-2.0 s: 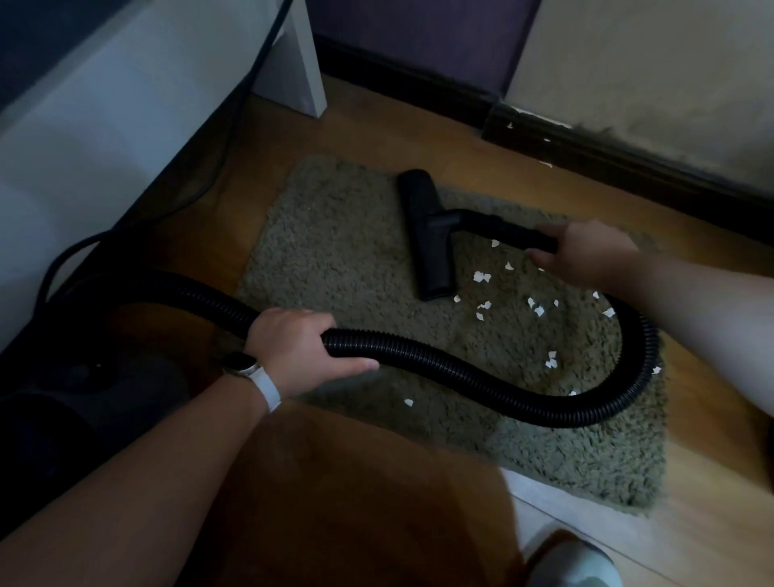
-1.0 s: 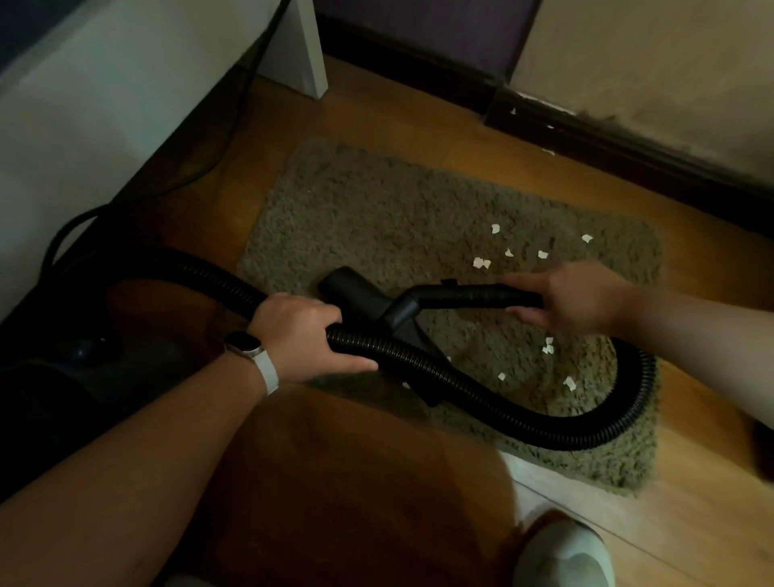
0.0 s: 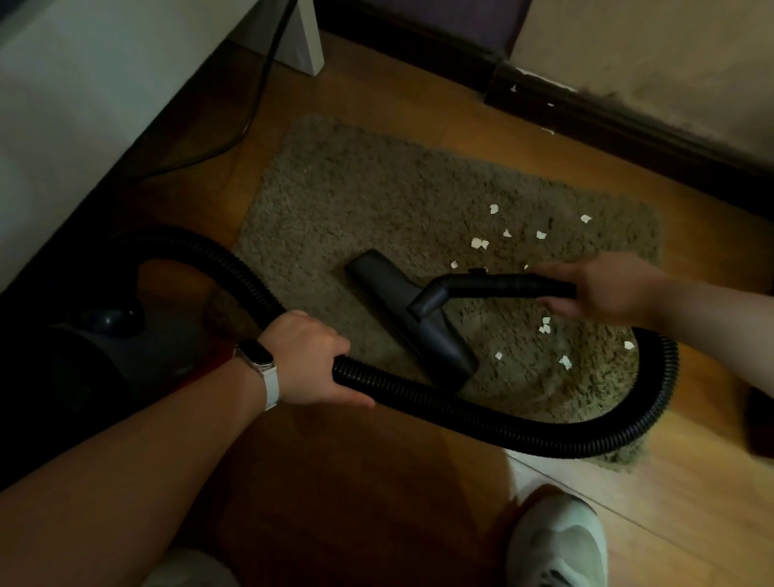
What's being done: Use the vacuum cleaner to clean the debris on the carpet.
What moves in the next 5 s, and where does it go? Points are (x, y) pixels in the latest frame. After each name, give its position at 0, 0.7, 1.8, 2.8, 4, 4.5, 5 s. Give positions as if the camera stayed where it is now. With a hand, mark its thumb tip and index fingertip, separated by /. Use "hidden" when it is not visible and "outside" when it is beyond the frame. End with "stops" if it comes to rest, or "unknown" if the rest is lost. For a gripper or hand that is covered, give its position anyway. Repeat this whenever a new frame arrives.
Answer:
black vacuum floor nozzle with handle: (418, 311) (405, 289) (455, 237) (461, 255) (529, 209) (466, 211) (523, 208)
black ribbed vacuum hose: (405, 396) (406, 391) (410, 365) (444, 340) (455, 314) (449, 332) (446, 325)
left hand: (375, 397)/(333, 364) (374, 394)/(332, 362) (385, 369)/(341, 340) (424, 341)/(374, 324) (438, 319)/(383, 304) (431, 334)/(380, 319) (430, 331)/(380, 317)
right hand: (542, 299)/(524, 266) (525, 284)/(511, 253) (575, 262)/(571, 228) (578, 272)/(574, 241) (637, 256)/(640, 236) (570, 238)/(569, 219) (628, 254)/(629, 239)

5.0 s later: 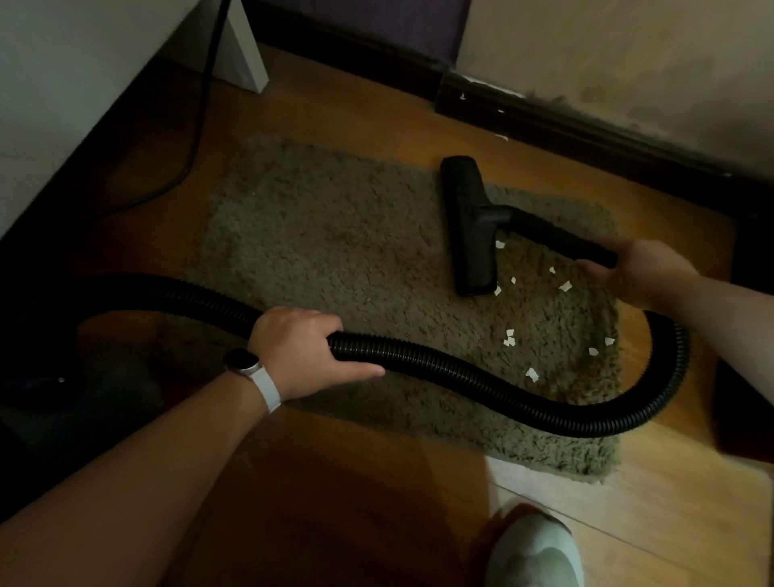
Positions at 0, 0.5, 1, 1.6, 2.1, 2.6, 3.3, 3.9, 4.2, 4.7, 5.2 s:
black vacuum floor nozzle with handle: (478, 220) (433, 245) (566, 220) (581, 232) (498, 258) (520, 269) (509, 272) (619, 266) (592, 275) (566, 263) (537, 262)
black ribbed vacuum hose: (399, 355) (405, 353) (440, 331) (479, 336) (465, 336) (471, 351) (471, 340) (490, 369) (485, 376) (484, 369) (484, 368)
left hand: (380, 364)/(331, 350) (387, 360)/(336, 345) (424, 333)/(383, 310) (466, 341)/(435, 326) (458, 348)/(425, 335) (464, 363)/(432, 346) (468, 352)/(431, 330) (475, 377)/(433, 352) (475, 380)/(432, 363) (480, 381)/(432, 354) (482, 382)/(433, 354)
right hand: (583, 263)/(584, 247) (544, 267)/(540, 239) (665, 295)/(669, 278) (673, 307)/(679, 292) (611, 306)/(610, 278) (622, 337)/(629, 307) (613, 332)/(619, 297) (719, 356)/(724, 337) (688, 359)/(700, 339) (661, 339)/(670, 316) (635, 324)/(643, 294)

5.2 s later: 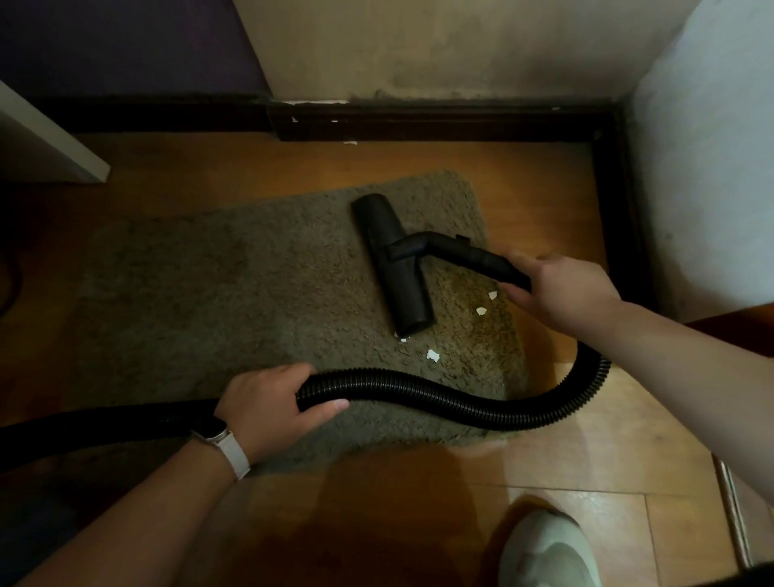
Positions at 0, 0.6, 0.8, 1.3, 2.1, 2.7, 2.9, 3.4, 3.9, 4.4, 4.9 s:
black vacuum floor nozzle with handle: (400, 255) (438, 312) (427, 319) (404, 329) (371, 339) (381, 346) (398, 331) (408, 243) (372, 256) (471, 242) (511, 288)
black ribbed vacuum hose: (357, 384) (366, 398) (363, 403) (359, 420) (354, 417) (347, 438) (350, 434) (353, 397) (347, 399) (370, 391) (384, 404)
left hand: (338, 406)/(316, 385) (344, 420)/(327, 392) (345, 426)/(329, 395) (340, 444)/(328, 406) (352, 440)/(334, 410) (344, 459)/(326, 429) (344, 452)/(324, 425) (341, 416)/(320, 400) (340, 420)/(320, 401) (344, 413)/(333, 387) (358, 416)/(340, 391)
right hand: (503, 283)/(504, 251) (565, 328)/(558, 288) (551, 339)/(541, 299) (528, 337)/(516, 300) (492, 340)/(478, 303) (502, 339)/(486, 302) (519, 335)/(503, 295) (513, 270)/(513, 244) (478, 271)/(475, 238) (585, 296)/(588, 265) (622, 373)/(638, 333)

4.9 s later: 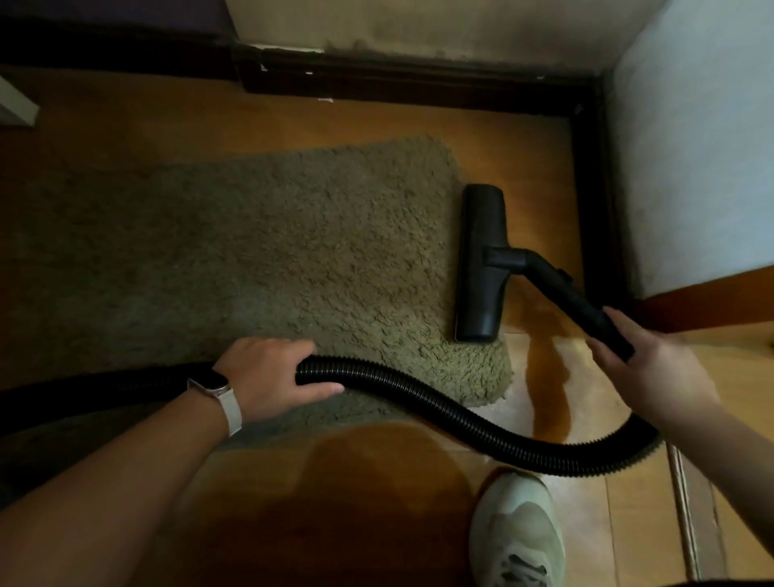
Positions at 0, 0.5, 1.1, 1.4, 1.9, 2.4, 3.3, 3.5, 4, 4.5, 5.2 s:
black vacuum floor nozzle with handle: (491, 260) (469, 244) (468, 245) (406, 300) (469, 255) (447, 278) (471, 305) (454, 309) (485, 266) (361, 313) (276, 349)
black ribbed vacuum hose: (363, 375) (356, 366) (357, 368) (356, 379) (359, 374) (362, 379) (366, 384) (370, 382) (366, 390) (361, 392) (327, 410)
left hand: (337, 387)/(315, 363) (339, 385)/(313, 359) (346, 383)/(314, 364) (337, 389)/(310, 372) (338, 388)/(313, 366) (336, 395)/(318, 367) (347, 401)/(325, 371) (353, 397)/(325, 372) (346, 407)/(321, 380) (344, 406)/(322, 374) (325, 426)/(294, 403)
right hand: (593, 344)/(609, 305) (570, 320)/(583, 279) (569, 320)/(582, 280) (526, 346)/(524, 306) (568, 332)/(579, 294) (559, 347)/(564, 303) (597, 372)/(594, 324) (578, 371)/(578, 327) (592, 348)/(600, 310) (488, 334)/(477, 294) (398, 335)/(377, 296)

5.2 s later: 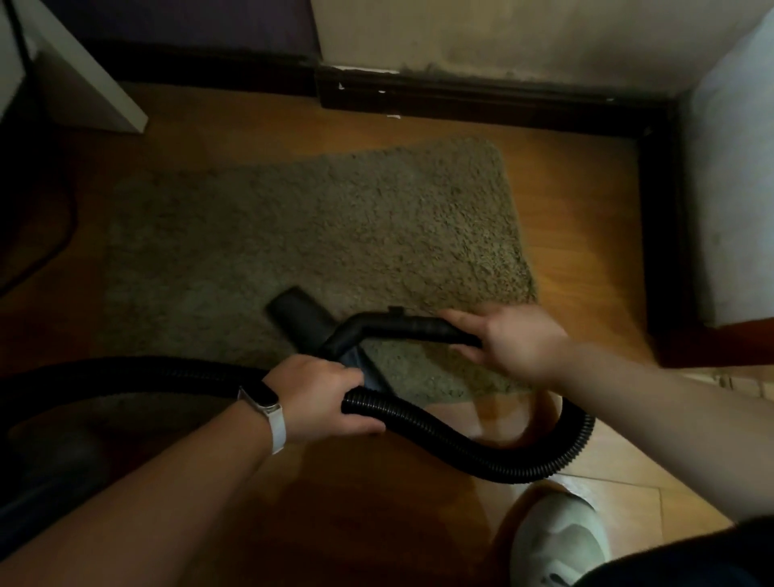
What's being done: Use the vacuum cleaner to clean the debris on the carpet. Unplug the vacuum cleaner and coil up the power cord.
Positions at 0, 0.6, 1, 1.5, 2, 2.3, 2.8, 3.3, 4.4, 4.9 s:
black vacuum floor nozzle with handle: (333, 345) (442, 247) (361, 354) (366, 347) (366, 356) stops
black ribbed vacuum hose: (381, 407) (372, 389) (355, 426) (342, 438) (262, 405) stops
left hand: (383, 420)/(353, 396) (357, 405)/(336, 379) (349, 446)/(322, 414) (328, 413)/(308, 392) (180, 403)/(209, 324) outside outside outside outside outside
right hand: (455, 341)/(436, 302) (551, 303)/(549, 270) (481, 351)/(466, 314) (488, 352)/(485, 319) (322, 328)/(292, 272) (13, 402)/outside outside outside outside outside

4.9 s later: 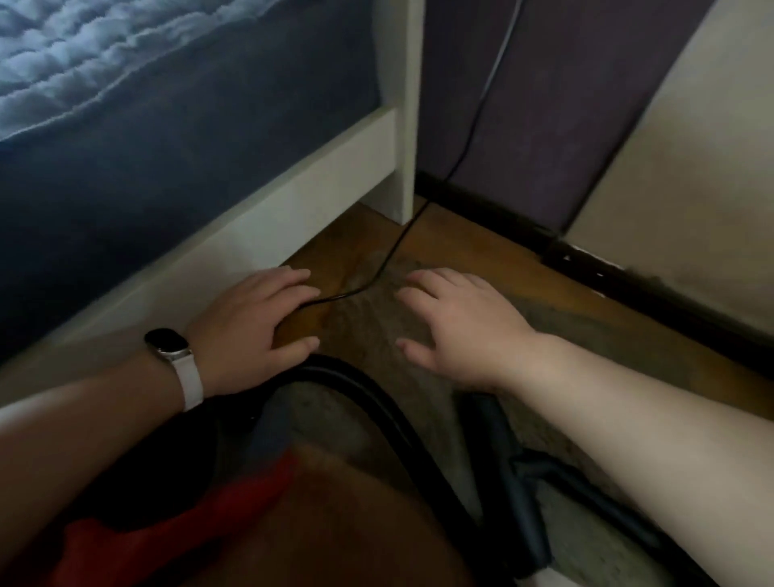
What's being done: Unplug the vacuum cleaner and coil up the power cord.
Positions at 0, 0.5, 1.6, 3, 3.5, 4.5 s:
black ribbed vacuum hose: (409, 445) (409, 445) (409, 445) (409, 445) (409, 445) (390, 501)
black power cord with plug: (423, 208) (423, 208) (423, 208) outside (2, 263) (164, 347)
left hand: (319, 341)/(319, 295) (638, 70)/(583, 37) outside outside outside (163, 439)/(115, 455)
right hand: (394, 341)/(394, 290) outside outside outside (207, 303)/(259, 277) (359, 472)/(392, 415)

